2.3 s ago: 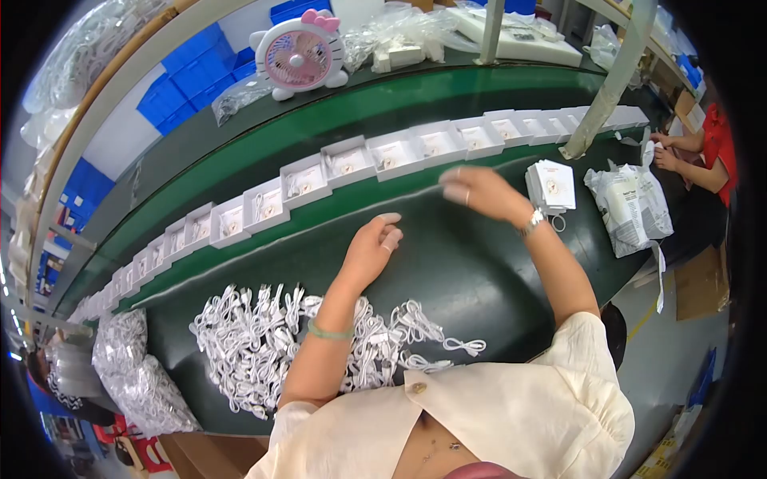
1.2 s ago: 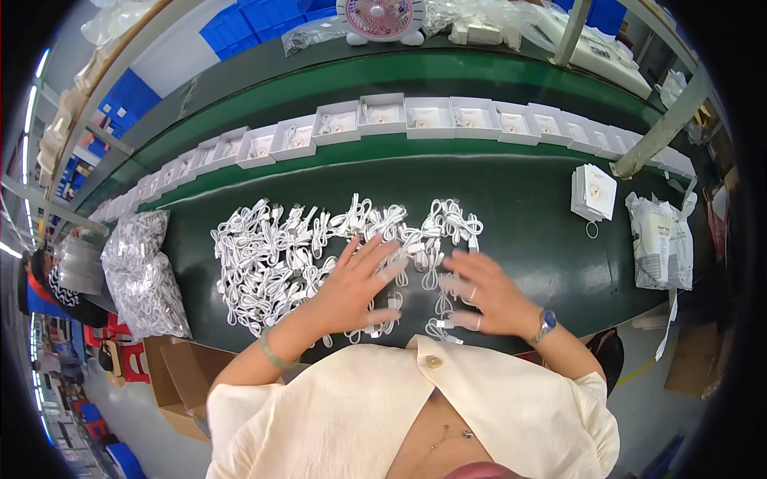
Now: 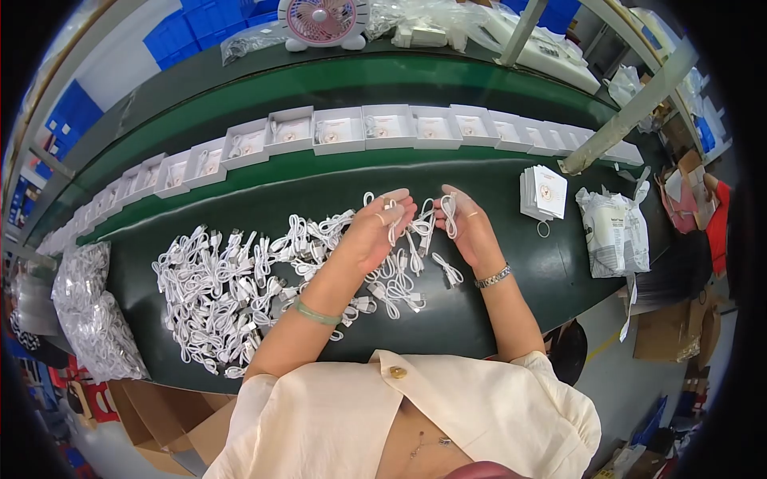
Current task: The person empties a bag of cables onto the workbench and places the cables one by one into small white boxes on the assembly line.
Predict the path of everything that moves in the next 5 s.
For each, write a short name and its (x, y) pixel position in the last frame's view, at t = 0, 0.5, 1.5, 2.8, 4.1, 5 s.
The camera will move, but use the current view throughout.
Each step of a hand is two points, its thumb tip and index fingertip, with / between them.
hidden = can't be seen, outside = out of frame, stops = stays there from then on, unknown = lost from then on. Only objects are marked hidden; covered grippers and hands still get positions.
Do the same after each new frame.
coiled white USB cable: (449, 214) (466, 208) (465, 129) hidden hidden hidden
coiled white USB cable: (393, 222) (395, 209) (410, 213) (463, 129) hidden hidden
coiled white USB cable: hidden hidden hidden (448, 206) (426, 196) (442, 215)
left hand: (399, 203)/(405, 194) (394, 184)/(400, 168) (419, 199)/(427, 181) (445, 226)/(446, 202) (436, 200)/(429, 191) (441, 199)/(433, 207)
right hand: (459, 193)/(441, 189) (459, 206)/(472, 190) (462, 132)/(465, 124) (466, 121)/(469, 117) (454, 197)/(457, 191) (441, 225)/(438, 232)

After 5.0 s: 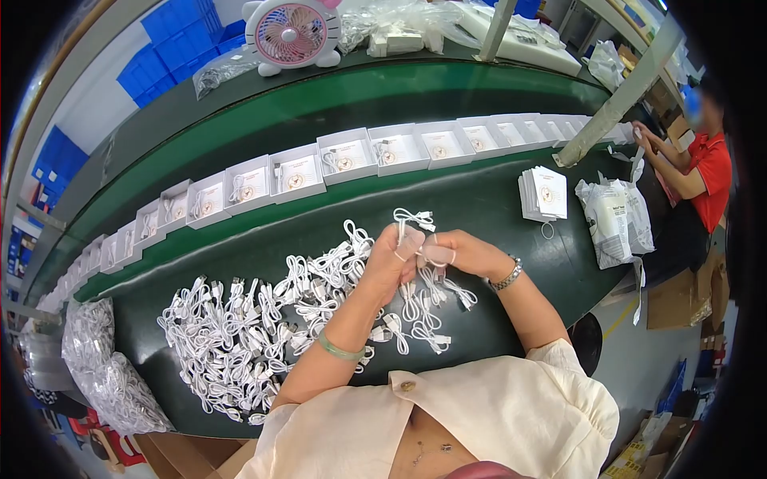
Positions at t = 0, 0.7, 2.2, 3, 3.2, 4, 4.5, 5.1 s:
coiled white USB cable: (418, 253) (386, 238) (433, 136) (420, 150) stops
coiled white USB cable: (413, 219) (413, 219) (413, 219) (426, 209) (431, 207) (448, 138) (427, 143) (427, 143)
coiled white USB cable: hidden hidden hidden hidden (387, 247) (371, 230) (373, 212) (458, 139)
left hand: (419, 231)/(414, 239) (381, 217)/(393, 215) (417, 234)/(414, 213) (384, 212)/(381, 195) (374, 225)/(375, 210) (367, 211)/(373, 204) (351, 206)/(358, 196) (365, 206)/(370, 193)
right hand: (425, 258)/(424, 265) (398, 242)/(401, 248) (431, 131)/(430, 121) (428, 221)/(424, 209) (432, 215)/(427, 208) (438, 140)/(442, 139) (389, 213)/(386, 196) (457, 133)/(458, 131)

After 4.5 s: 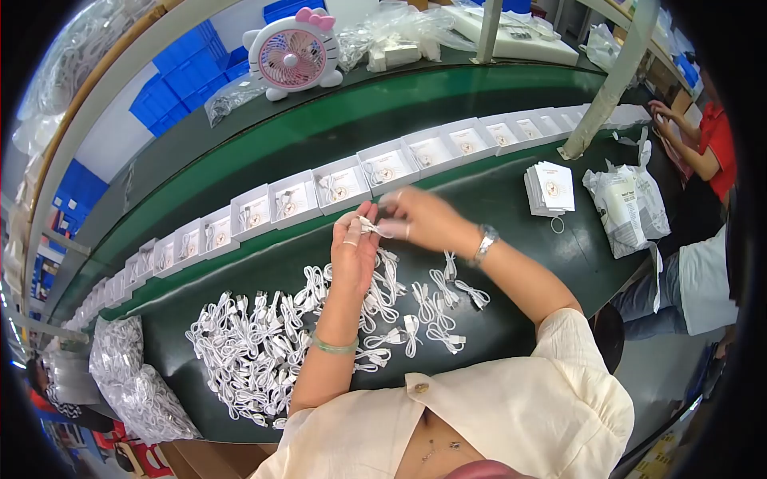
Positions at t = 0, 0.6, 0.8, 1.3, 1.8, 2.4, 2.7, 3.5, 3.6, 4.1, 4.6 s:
coiled white USB cable: (369, 226) (456, 141) (445, 147) (432, 151) (432, 151) (432, 151) (432, 151) hidden hidden hidden hidden
coiled white USB cable: (449, 265) (449, 265) (449, 265) (449, 265) (457, 205) (453, 139) hidden hidden hidden hidden hidden
coiled white USB cable: hidden hidden hidden (390, 260) (378, 223) (375, 222) (374, 210) (469, 140) (469, 139) hidden hidden
coiled white USB cable: (472, 293) (472, 293) (472, 293) (472, 293) (472, 293) (472, 293) (472, 293) (472, 293) (472, 293) (479, 290) (488, 165)
coiled white USB cable: hidden hidden hidden hidden hidden hidden hidden hidden hidden (391, 259) (385, 224)
left hand: (353, 219)/(359, 209) (365, 219)/(371, 205) (366, 218)/(372, 205) (379, 251)/(388, 238) (382, 223)/(384, 217) (377, 222)/(382, 212) (384, 221)/(369, 194) (393, 226)/(378, 201) (391, 225)/(377, 200) (390, 260)/(388, 245) (389, 226)/(391, 222)
right hand: (389, 224)/(386, 207) (456, 134)/(457, 132) (446, 148)/(449, 147) (450, 237)/(464, 228) (458, 199)/(453, 189) (454, 133)/(452, 127) (416, 172)/(415, 167) (468, 136)/(471, 131) (467, 137)/(468, 133) (473, 283)/(479, 265) (485, 155)/(485, 147)

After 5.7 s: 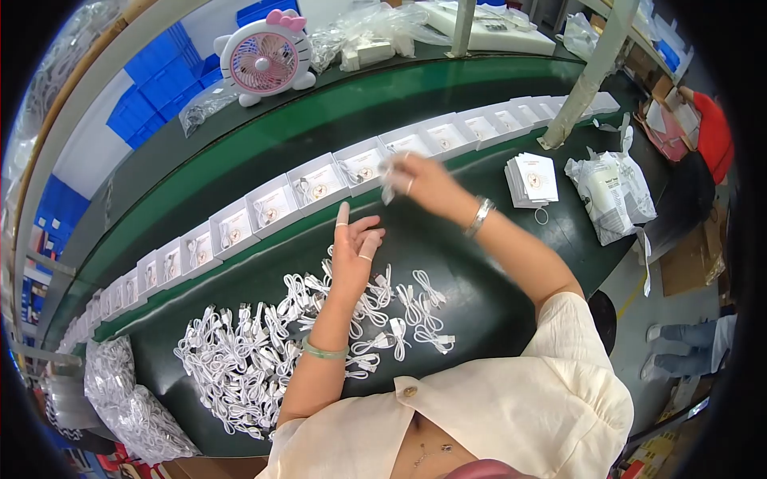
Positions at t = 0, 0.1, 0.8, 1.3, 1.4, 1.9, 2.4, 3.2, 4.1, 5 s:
coiled white USB cable: (389, 180) (439, 128) hidden hidden hidden hidden hidden hidden hidden hidden
coiled white USB cable: (428, 287) (428, 287) (428, 287) (430, 274) (437, 263) (442, 255) (444, 248) (449, 129) hidden hidden
coiled white USB cable: hidden hidden hidden (363, 261) (367, 258) (373, 229) (371, 228) (375, 228) (484, 114) hidden
coiled white USB cable: hidden hidden hidden hidden hidden (394, 283) (394, 283) (394, 283) (394, 283) (375, 278)
left hand: (375, 234)/(349, 205) (375, 235)/(361, 209) (366, 228)/(362, 210) (352, 264)/(357, 248) (362, 262)/(362, 249) (374, 228)/(383, 218) (371, 224)/(378, 214) (377, 230)/(378, 212) (379, 230)/(379, 215) (374, 267)/(376, 248)
right hand: (391, 174)/(389, 167) (435, 120)/(435, 118) (444, 149)/(441, 139) (433, 274)/(426, 255) (438, 257)/(430, 245) (447, 235)/(442, 215) (460, 244)/(450, 237) (440, 132)/(442, 130) (480, 108)/(477, 104) (407, 281)/(405, 255)

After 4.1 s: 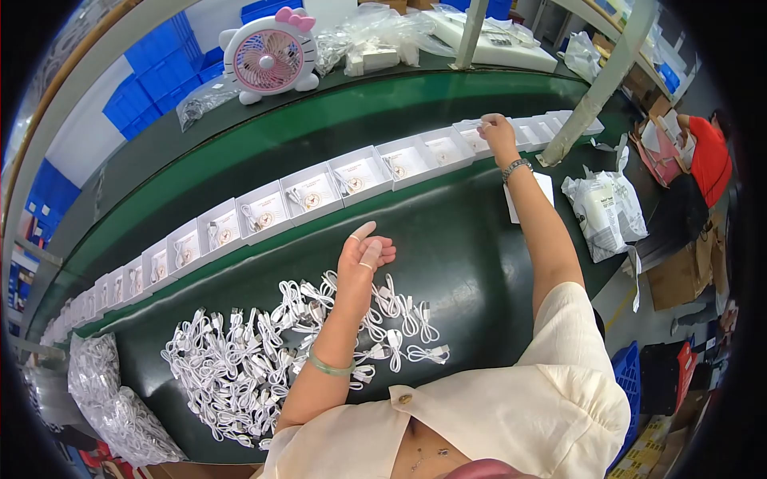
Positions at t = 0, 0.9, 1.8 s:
coiled white USB cable: (387, 296) (369, 289) (384, 267)
coiled white USB cable: (407, 314) (400, 303) (415, 245)
left hand: (376, 241)/(376, 225) (370, 279)/(373, 258) (387, 273)/(382, 259)
right hand: (481, 122)/(478, 117) (404, 294)/(402, 267) (423, 257)/(426, 243)

